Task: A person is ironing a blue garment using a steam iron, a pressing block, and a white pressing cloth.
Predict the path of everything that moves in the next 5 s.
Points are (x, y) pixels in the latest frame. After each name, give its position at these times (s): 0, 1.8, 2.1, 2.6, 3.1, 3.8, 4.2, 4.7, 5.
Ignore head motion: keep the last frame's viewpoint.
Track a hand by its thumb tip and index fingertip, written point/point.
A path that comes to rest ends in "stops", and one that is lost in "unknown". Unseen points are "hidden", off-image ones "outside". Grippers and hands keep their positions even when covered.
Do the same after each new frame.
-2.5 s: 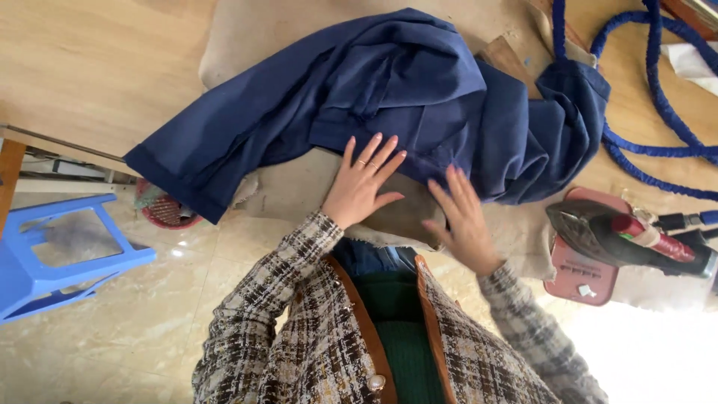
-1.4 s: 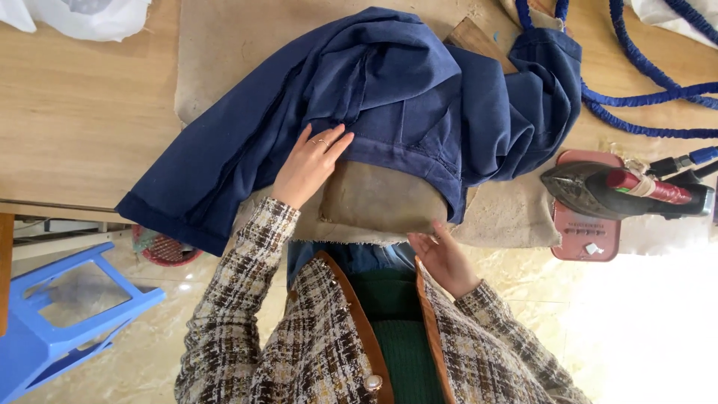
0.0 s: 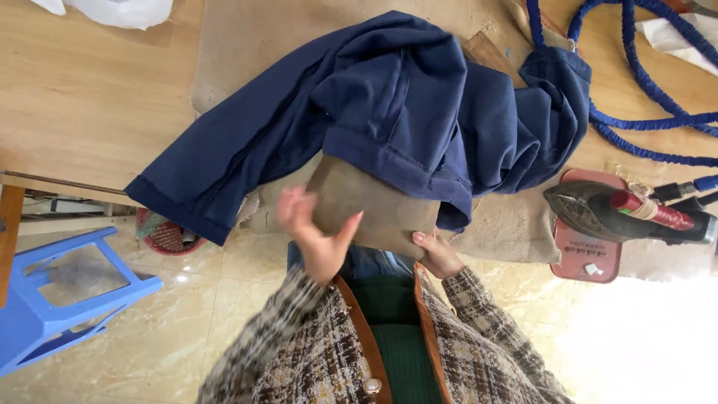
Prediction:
navy blue trousers: (387, 112) (370, 115) (401, 130) (389, 143) (455, 134) (461, 134) (435, 139) (444, 154) (447, 147)
olive-brown padded pressing block: (372, 208) (219, 210) (229, 215) (197, 249) (282, 211) (298, 203) (306, 219) (316, 236) (321, 246)
left hand: (368, 215)/(324, 184) (207, 217)/(227, 186) (214, 218)/(236, 190) (183, 251)/(206, 221) (242, 222)/(261, 207) (272, 218)/(285, 201) (303, 211)/(311, 196) (311, 206)/(324, 199) (314, 205)/(318, 193)
right hand: (415, 236)/(410, 216) (509, 182)/(500, 153) (498, 100)/(502, 92) (502, 0)/outside (555, 76)/(576, 61) (332, 143)/(312, 131) (272, 206)/(255, 198) (520, 133)/(510, 146) (497, 124)/(511, 130)

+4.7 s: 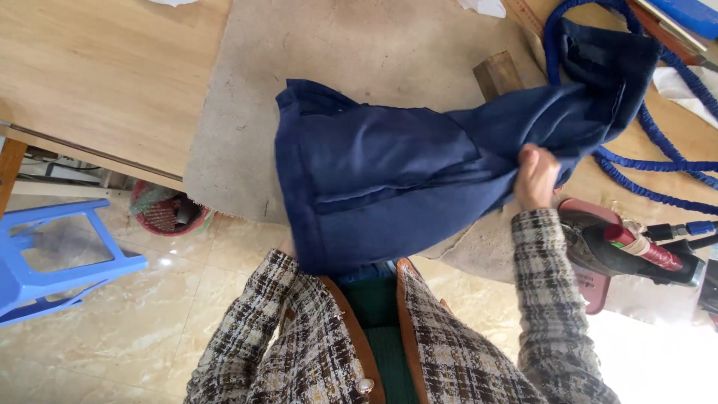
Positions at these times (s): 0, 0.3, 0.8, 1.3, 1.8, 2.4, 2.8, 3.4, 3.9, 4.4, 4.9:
navy blue trousers: (454, 163) (457, 158) (456, 151) (453, 149) (455, 153) (451, 151) (451, 145) (450, 148) (456, 147) (478, 140) (478, 140)
white pressing cloth: (173, 2) (173, 2) (173, 2) (173, 2) (173, 2) (173, 2) (173, 2) (173, 2) (173, 2) (173, 2) (286, 105)
left hand: (316, 197)/(329, 192) (320, 196)/(324, 186) (384, 227)/(380, 193) (382, 233)/(371, 192) (407, 234)/(395, 187) (383, 234)/(372, 188) (347, 205)/(338, 172) (340, 155)/(342, 128) (315, 139)/(311, 112) (188, 23)/outside (357, 161)/(363, 149)
right hand: (532, 151)/(519, 164) (509, 140)/(521, 148) (399, 209)/(394, 193) (469, 167)/(468, 163) (425, 200)/(420, 183) (423, 176)/(427, 153) (402, 179)/(432, 144) (403, 178)/(433, 144) (423, 170)/(436, 146) (428, 169)/(441, 145) (391, 206)/(441, 147)

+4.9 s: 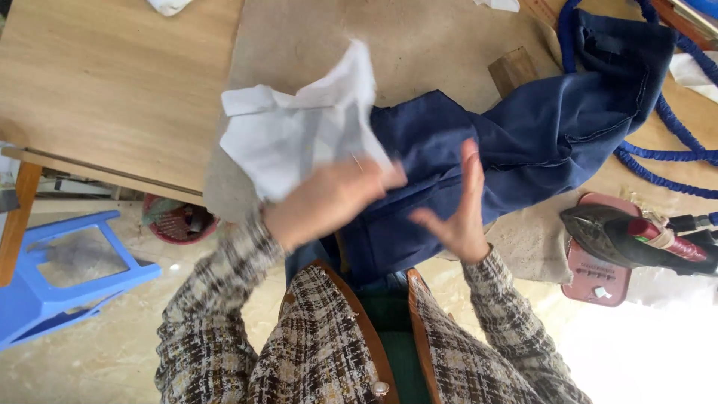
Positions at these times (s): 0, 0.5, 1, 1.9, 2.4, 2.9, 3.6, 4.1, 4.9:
white pressing cloth: (309, 129) (369, 172) (478, 300) (431, 213) (431, 209) (433, 201) (436, 201) (428, 207) (410, 211)
steam iron with red handle: (634, 238) (634, 238) (634, 238) (634, 238) (634, 238) (634, 238) (624, 231) (508, 215) (457, 197)
left hand: (379, 177)/(385, 166) (308, 207)/(303, 204) (344, 349)/(356, 332) (437, 236)/(431, 198) (435, 228)/(414, 188) (446, 216)/(426, 179) (444, 214)/(423, 178) (428, 215)/(420, 189) (335, 182)/(328, 189)
right hand: (411, 216)/(461, 155) (450, 184)/(443, 183) (661, 290)/(639, 295) (432, 216)/(430, 187) (435, 209)/(435, 174) (441, 195)/(437, 164) (633, 241)/(641, 223) (516, 213)/(535, 191) (460, 209)/(480, 189)

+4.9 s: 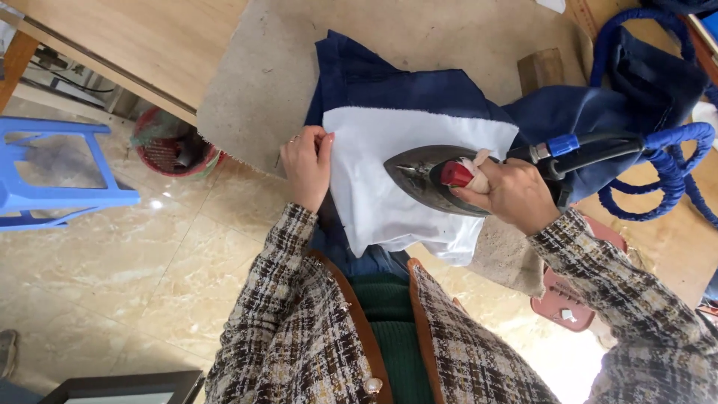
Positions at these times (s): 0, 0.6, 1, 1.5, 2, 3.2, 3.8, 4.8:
white pressing cloth: (404, 180) (417, 187) (409, 189) (400, 185) stops
steam iron with red handle: (454, 180) (447, 188) (419, 194) (388, 192) (389, 181) (401, 198) (406, 195) (419, 182)
left hand: (336, 134)/(327, 141) (338, 158)/(352, 138) (338, 140)/(335, 114) (316, 100)/(318, 109) (329, 89)/(327, 103) (325, 192)/(323, 200) (328, 181)/(325, 186) (323, 179)/(321, 185)
right hand: (454, 190)/(479, 177) (456, 195)/(483, 181) (428, 193)/(457, 179) (412, 182)/(444, 173) (411, 170)/(445, 164) (417, 194)/(449, 180) (409, 161)/(446, 156) (411, 170)/(444, 168)

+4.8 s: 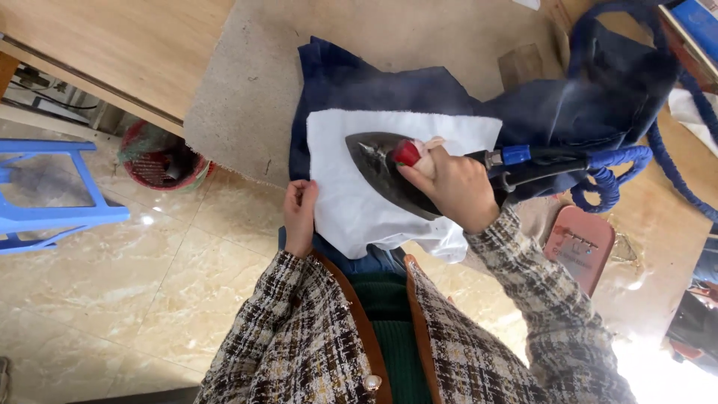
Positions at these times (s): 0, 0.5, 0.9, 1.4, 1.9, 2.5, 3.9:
white pressing cloth: (390, 182) (389, 187) (389, 187) (389, 187) (389, 187) (389, 187) (413, 178)
steam iron with red handle: (413, 171) (363, 160) (335, 148) (349, 192) (368, 163) (429, 170) (593, 252)
left hand: (316, 182)/(314, 188) (305, 195)/(307, 199) (335, 231)/(314, 223) (295, 242)/(293, 237) (294, 237)/(293, 232) (297, 218)/(304, 214) (316, 190)/(311, 192)
right hand: (403, 168)/(435, 164) (352, 167)/(382, 153) (313, 152)/(344, 130) (329, 212)/(360, 188) (348, 169)/(381, 151) (419, 171)/(448, 162) (599, 258)/(616, 249)

